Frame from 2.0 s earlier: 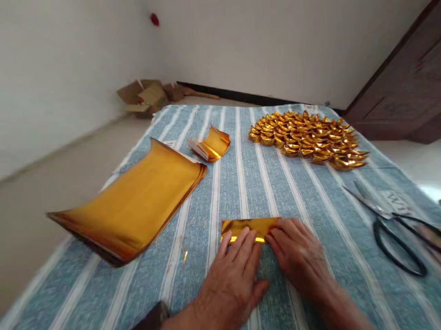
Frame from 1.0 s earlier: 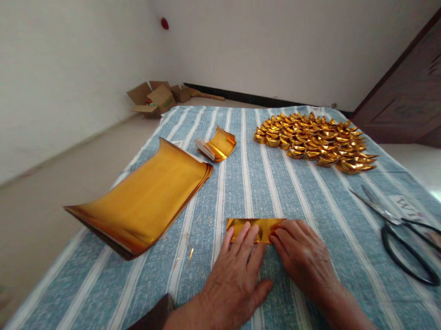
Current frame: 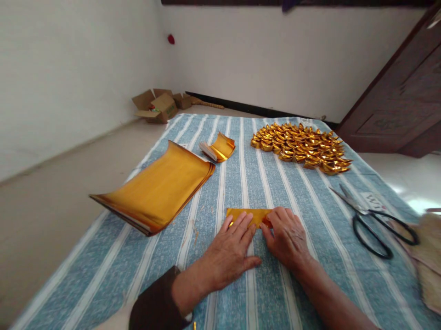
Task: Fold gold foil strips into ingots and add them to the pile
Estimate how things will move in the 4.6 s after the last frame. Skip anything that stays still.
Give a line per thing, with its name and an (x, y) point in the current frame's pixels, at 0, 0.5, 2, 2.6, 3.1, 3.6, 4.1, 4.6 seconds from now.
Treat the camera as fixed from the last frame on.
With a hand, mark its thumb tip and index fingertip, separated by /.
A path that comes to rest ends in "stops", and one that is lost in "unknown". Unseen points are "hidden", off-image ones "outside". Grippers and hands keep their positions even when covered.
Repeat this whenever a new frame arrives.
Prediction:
folded gold foil strip: (252, 218) (253, 218) (255, 215) (264, 210) (262, 210) (267, 208) (268, 208) (270, 206)
left hand: (261, 262)/(258, 228) (241, 259)/(244, 230) (224, 248)/(233, 233) (240, 242)/(245, 230) (242, 240)/(247, 230) (248, 227)/(252, 223) (246, 219)/(249, 219) (252, 215)/(252, 219)
right hand: (265, 222)/(267, 226) (270, 222)/(270, 227) (281, 217)/(277, 219) (298, 204)/(291, 204) (277, 211)/(275, 216) (257, 219)/(258, 225) (260, 217)/(259, 226) (259, 217)/(259, 224)

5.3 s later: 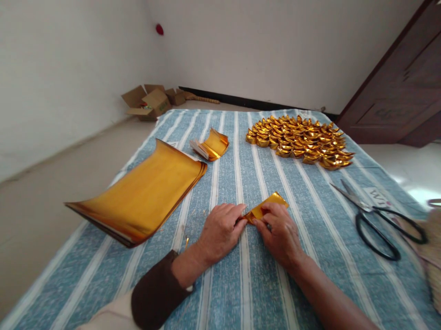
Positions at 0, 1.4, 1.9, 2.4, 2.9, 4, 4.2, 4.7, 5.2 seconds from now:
left hand: (245, 217)/(247, 213) (258, 250)/(257, 229) (259, 250)/(258, 230) (261, 252)/(258, 230) (261, 252)/(260, 229) (262, 255)/(260, 232) (262, 254)/(260, 230) (262, 256)/(258, 227) (263, 259)/(261, 229)
right hand: (256, 217)/(258, 227) (256, 215)/(259, 226) (256, 214)/(260, 227) (258, 215)/(259, 226) (257, 215)/(259, 227) (259, 217)/(254, 224) (261, 219)/(254, 223) (257, 228)/(252, 227) (258, 228)/(252, 226)

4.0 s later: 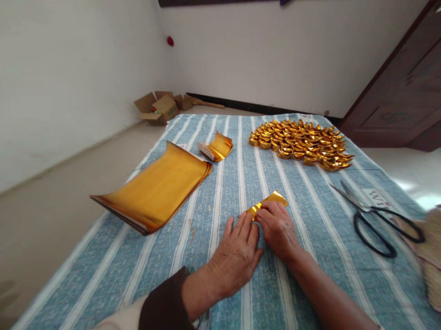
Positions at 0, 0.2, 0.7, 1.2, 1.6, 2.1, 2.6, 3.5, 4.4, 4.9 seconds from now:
left hand: (261, 247)/(260, 227) (262, 246)/(260, 225) (261, 248)/(259, 223) (263, 251)/(261, 224) (261, 254)/(260, 223) (260, 254)/(257, 223) (259, 252)/(255, 222) (250, 247)/(238, 220) (262, 249)/(254, 222) (255, 241)/(254, 216)
right hand: (260, 213)/(255, 220) (261, 215)/(255, 219) (258, 223)/(253, 223) (258, 223)/(253, 222) (258, 224)/(251, 221) (259, 230)/(254, 224) (262, 229)/(256, 225) (262, 226)/(256, 226) (263, 225)/(261, 230) (283, 206)/(275, 199)

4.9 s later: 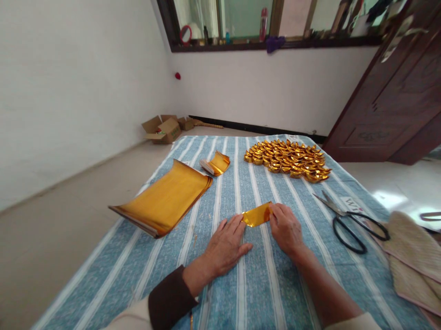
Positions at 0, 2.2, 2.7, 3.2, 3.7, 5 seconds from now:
folded gold foil strip: (258, 215) (249, 218) (247, 217) (249, 212) (250, 209) (249, 208)
left hand: (250, 245)/(249, 223) (249, 206)/(252, 208) (242, 236)/(245, 224) (243, 232)/(250, 217) (244, 224)/(246, 220) (244, 218)/(246, 218)
right hand: (273, 213)/(267, 207) (259, 209)/(253, 206) (257, 211)/(252, 213) (256, 221)/(248, 216) (252, 220)/(249, 218) (251, 215)/(252, 220)

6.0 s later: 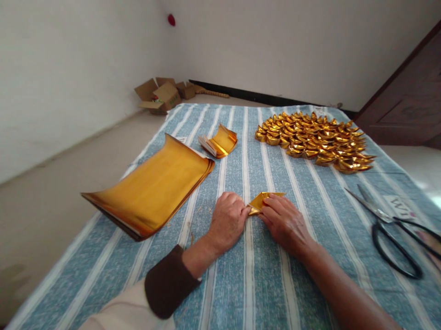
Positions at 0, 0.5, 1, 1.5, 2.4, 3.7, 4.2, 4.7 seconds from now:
left hand: (250, 206)/(245, 216) (250, 204)/(245, 213) (251, 203)/(245, 212) (251, 203)/(244, 212) (251, 205)/(243, 212) (266, 258)/(260, 226) (269, 261)/(259, 226) (269, 261)/(260, 226)
right hand: (261, 213)/(260, 214) (261, 214)/(254, 209) (261, 215)/(252, 210) (262, 215)/(253, 209) (262, 215)/(252, 208) (259, 217)/(254, 212) stops

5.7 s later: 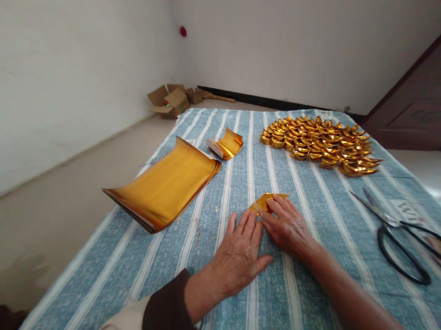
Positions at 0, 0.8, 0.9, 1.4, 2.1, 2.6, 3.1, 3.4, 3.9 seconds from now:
left hand: (273, 258)/(264, 225) (273, 257)/(265, 222) (273, 257)/(265, 222) (271, 256)/(264, 221) (275, 256)/(265, 219) (274, 247)/(264, 216) (263, 241)/(257, 216) (256, 241)/(250, 217) (251, 228)/(253, 213)
right hand: (265, 219)/(258, 211) (267, 225)/(258, 214) (267, 226)/(258, 215) (266, 224)/(259, 216) (271, 222)/(264, 218) stops

